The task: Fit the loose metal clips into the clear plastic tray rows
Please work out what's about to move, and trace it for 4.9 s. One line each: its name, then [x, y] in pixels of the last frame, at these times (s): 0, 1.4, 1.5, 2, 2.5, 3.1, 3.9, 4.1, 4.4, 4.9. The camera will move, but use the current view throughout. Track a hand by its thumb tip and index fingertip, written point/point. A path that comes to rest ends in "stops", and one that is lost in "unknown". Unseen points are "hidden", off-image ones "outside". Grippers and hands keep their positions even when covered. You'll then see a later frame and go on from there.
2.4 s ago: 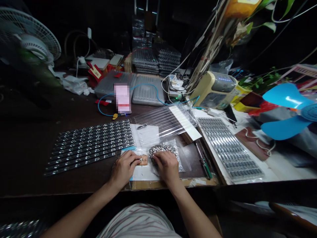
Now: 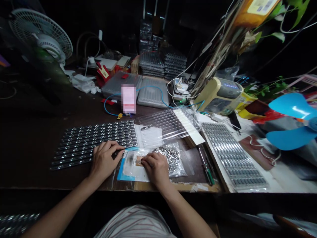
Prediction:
small metal clip: [144, 128] [142, 159] [142, 160] [143, 159] [138, 154] [142, 154] [149, 161] [137, 149] [127, 149] hidden
left hand: [123, 149]/[123, 148] [142, 158]/[144, 158] [143, 160]/[145, 159] [143, 160]/[145, 159] [138, 153]/[142, 153] [144, 154]/[147, 153] [149, 160]/[152, 161] [140, 150]/[141, 149] [129, 149]/[130, 149] [151, 126]/[150, 125]
right hand: [142, 160]/[142, 160] [164, 156]/[160, 152] [164, 156]/[160, 150] [158, 157]/[156, 156] [142, 161]/[141, 158] [159, 158]/[157, 158] [163, 157]/[158, 154] [158, 158]/[156, 158] [143, 160]/[143, 161] [152, 159]/[151, 151]

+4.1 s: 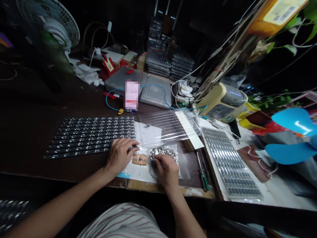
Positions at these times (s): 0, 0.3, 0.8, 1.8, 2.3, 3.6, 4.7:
small metal clip: [135, 147] [125, 146] hidden hidden hidden hidden hidden
small metal clip: [147, 125] [147, 125] [148, 124] [140, 158] [141, 158] [147, 159] [147, 159]
left hand: [138, 148]/[139, 147] [127, 146]/[128, 146] [151, 124]/[150, 124] [138, 156]/[141, 156] [141, 158]/[143, 159] [146, 158]/[148, 158] [145, 158]/[148, 160]
right hand: [155, 158]/[153, 158] [140, 158]/[140, 159] [150, 158]/[149, 150] [161, 157]/[157, 153] [159, 157]/[155, 155] [158, 157]/[156, 156] [160, 159]/[157, 157]

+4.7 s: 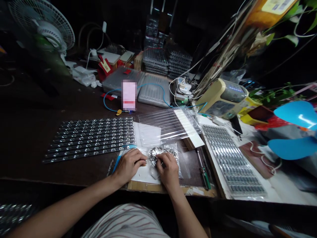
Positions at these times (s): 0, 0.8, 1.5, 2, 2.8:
clear plastic tray cover: [231, 159] [231, 159] [233, 164] [240, 166] [95, 135]
left hand: [144, 159]/[147, 160] [131, 147]/[133, 144] [218, 130]/[216, 126] [234, 123]/[232, 120] [49, 141]/[54, 139]
right hand: [159, 158]/[156, 157] [219, 168]/[221, 162] [234, 193]/[262, 200] [244, 202]/[261, 203] [130, 137]/[130, 126]

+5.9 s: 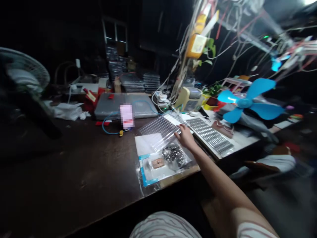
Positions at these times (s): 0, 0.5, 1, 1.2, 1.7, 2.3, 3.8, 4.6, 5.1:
empty clear ridged plastic tray: [159, 130] [162, 130] [126, 162] [122, 160] stops
clear tray filled with metal clips: [209, 136] [209, 136] [209, 136] [209, 136] [211, 140] [216, 148] [167, 130] [161, 130] [161, 130]
right hand: [175, 132]/[176, 126] [184, 123]/[185, 120] [150, 158]/[149, 148] [178, 149]/[175, 141] [237, 158]/[234, 155] [243, 165]/[237, 165] [184, 118]/[181, 119] [178, 115]/[176, 117] [177, 114]/[175, 116]

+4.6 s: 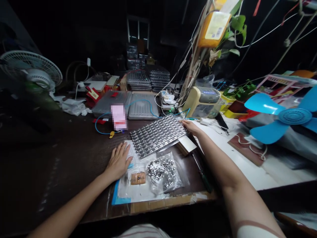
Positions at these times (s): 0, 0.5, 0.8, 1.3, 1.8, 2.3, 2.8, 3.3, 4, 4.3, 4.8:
small metal clip: hidden hidden hidden hidden hidden hidden hidden [132, 136] [128, 180] [128, 180] [135, 177]
left hand: [130, 156]/[130, 146] [132, 156]/[131, 145] [131, 146]/[131, 137] [135, 137]/[135, 130] [157, 191]/[159, 191] [156, 191]/[158, 194] [133, 143]/[135, 143] [130, 137]/[130, 136] [129, 182]/[130, 179] [128, 181]/[130, 178] [135, 176]/[138, 174]
right hand: [180, 121]/[178, 123] [178, 120]/[177, 122] [177, 130]/[175, 128] [174, 176]/[172, 168] [174, 157]/[172, 158] [164, 177]/[160, 174] [159, 173]/[157, 171] [161, 179]/[157, 177] [137, 177]/[135, 175] [137, 177]/[136, 174] [155, 172]/[153, 171]

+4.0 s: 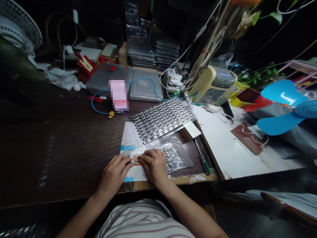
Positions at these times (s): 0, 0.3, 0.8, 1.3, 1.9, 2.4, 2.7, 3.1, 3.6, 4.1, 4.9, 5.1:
small metal clip: [131, 161] [131, 161] [139, 159] [141, 159] [133, 154] [134, 154] [147, 158] [147, 159] [118, 121] [100, 124] [93, 128] [93, 128]
small metal clip: hidden hidden hidden hidden hidden hidden hidden hidden hidden hidden [134, 114] [124, 135]
left hand: [132, 163]/[133, 161] [132, 162]/[133, 160] [139, 159]/[141, 157] [141, 160]/[142, 159] [135, 155]/[137, 154] [137, 153]/[139, 153] [147, 159]/[149, 158] [147, 159]/[148, 159] [119, 125]/[121, 123] [100, 124]/[102, 124] [133, 112]/[132, 113] [124, 131]/[127, 129]
right hand: [140, 159]/[138, 157] [141, 160]/[139, 157] [159, 156]/[156, 154] [163, 156]/[159, 154] [138, 159]/[139, 159] [156, 160]/[155, 155] [159, 157]/[157, 157] [162, 156]/[158, 155] [154, 159]/[152, 160] [140, 159]/[139, 159] stops

